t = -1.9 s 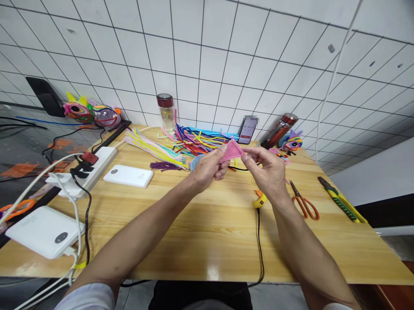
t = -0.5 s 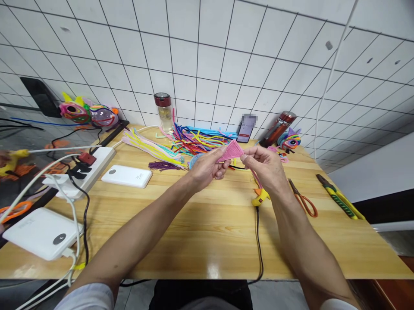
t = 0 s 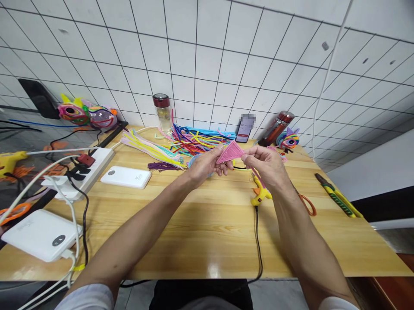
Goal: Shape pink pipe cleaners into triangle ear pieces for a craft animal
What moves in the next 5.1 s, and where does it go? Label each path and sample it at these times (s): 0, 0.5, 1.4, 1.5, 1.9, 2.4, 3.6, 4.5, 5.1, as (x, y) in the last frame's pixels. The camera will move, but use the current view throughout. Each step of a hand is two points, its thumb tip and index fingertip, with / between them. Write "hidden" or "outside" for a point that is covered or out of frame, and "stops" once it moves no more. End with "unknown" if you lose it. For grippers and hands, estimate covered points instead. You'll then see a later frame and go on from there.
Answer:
solid pink pipe-cleaner triangle: (231, 152) (230, 164) (232, 161) (232, 162) (233, 167) (234, 193) stops
bent pink pipe cleaner: (238, 148) (236, 158) (238, 156) (237, 156) (237, 159) (234, 177) (233, 173) (235, 148) (237, 150)
left hand: (229, 140)/(231, 161) (235, 157)/(232, 165) (238, 172)/(235, 161) (238, 175)/(234, 160) (237, 179)/(232, 161) (236, 182)/(231, 171) (230, 176)/(229, 183) (235, 158)/(233, 163) (239, 159)/(235, 162)
right hand: (241, 156)/(242, 158) (239, 163)/(239, 165) (239, 160)/(245, 161) (240, 160)/(245, 162) (243, 162)/(246, 164) (245, 169)/(247, 170) (235, 174)/(236, 177) (231, 161)/(234, 156) (234, 161)/(235, 161)

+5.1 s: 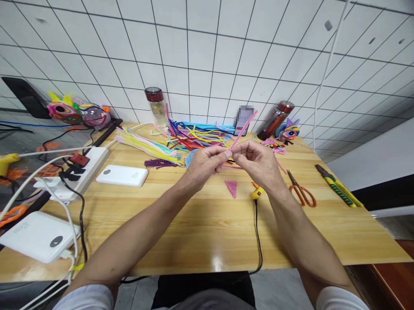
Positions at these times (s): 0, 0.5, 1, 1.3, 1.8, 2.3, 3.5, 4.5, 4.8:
bent pink pipe cleaner: (234, 144) (232, 145) (230, 148) (231, 148) (234, 152) (234, 163) (231, 167) stops
left hand: (235, 153)/(232, 156) (234, 153)/(230, 157) (232, 153)/(228, 159) (230, 154)/(230, 160) (228, 156)/(227, 162) (227, 156)/(228, 163) (231, 158)/(229, 166) stops

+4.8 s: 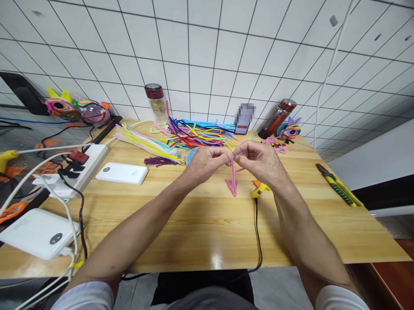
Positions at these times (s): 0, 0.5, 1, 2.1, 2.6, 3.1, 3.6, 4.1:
bent pink pipe cleaner: (233, 167) (228, 152) (229, 143) (231, 143) (230, 143) (230, 142) (228, 146) (229, 156)
left hand: (233, 157)/(229, 166) (226, 143)/(224, 153) (220, 133)/(218, 147) (221, 133)/(218, 147) (222, 134)/(216, 148) (221, 133)/(218, 147) (219, 133)/(215, 147) (224, 142)/(219, 153)
right hand: (232, 159)/(233, 158) (234, 147)/(240, 138) (227, 157)/(230, 159) (228, 154)/(231, 158) (226, 156)/(230, 160) (228, 155)/(231, 159) (223, 156)/(233, 142) (246, 152)/(239, 148)

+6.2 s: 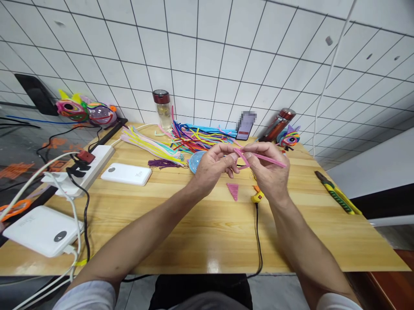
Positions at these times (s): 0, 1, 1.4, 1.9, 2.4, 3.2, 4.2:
bent pink pipe cleaner: (243, 155) (237, 159) (238, 165) (228, 190) (216, 201) (218, 207) (218, 215)
yellow hot glue gun: (258, 195) (258, 195) (258, 195) (263, 189) (261, 185) (265, 186) (265, 189)
left hand: (244, 155)/(234, 154) (239, 156)/(233, 164) (240, 163)/(236, 171) (225, 191)/(221, 197) (211, 199)/(211, 205) (212, 217)/(214, 220) (210, 228)/(214, 223)
right hand: (244, 152)/(243, 151) (240, 155)/(236, 157) (240, 154)/(243, 149) (266, 185)/(269, 191) (255, 189)/(264, 199) (258, 191)/(265, 203) (223, 219)/(226, 221)

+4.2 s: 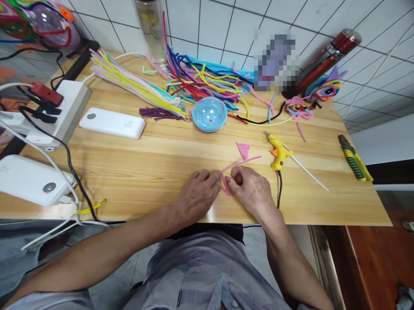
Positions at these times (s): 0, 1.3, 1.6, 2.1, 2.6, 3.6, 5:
bent pink pipe cleaner: (224, 174) (221, 158) stops
yellow hot glue gun: (279, 152) (279, 152) (279, 152) (279, 152) (277, 151) (291, 160) (252, 160)
left hand: (215, 186)/(218, 181) (219, 180)/(218, 171) (218, 180)/(220, 171) (228, 188)/(223, 164) (226, 188)/(223, 164) (229, 187)/(223, 164) (229, 191)/(226, 167)
right hand: (229, 178)/(232, 180) (228, 165)/(228, 167) (228, 165)/(226, 167) (228, 164)/(226, 167) (272, 162)/(278, 171) (269, 170)/(265, 159) (248, 169)/(244, 172)

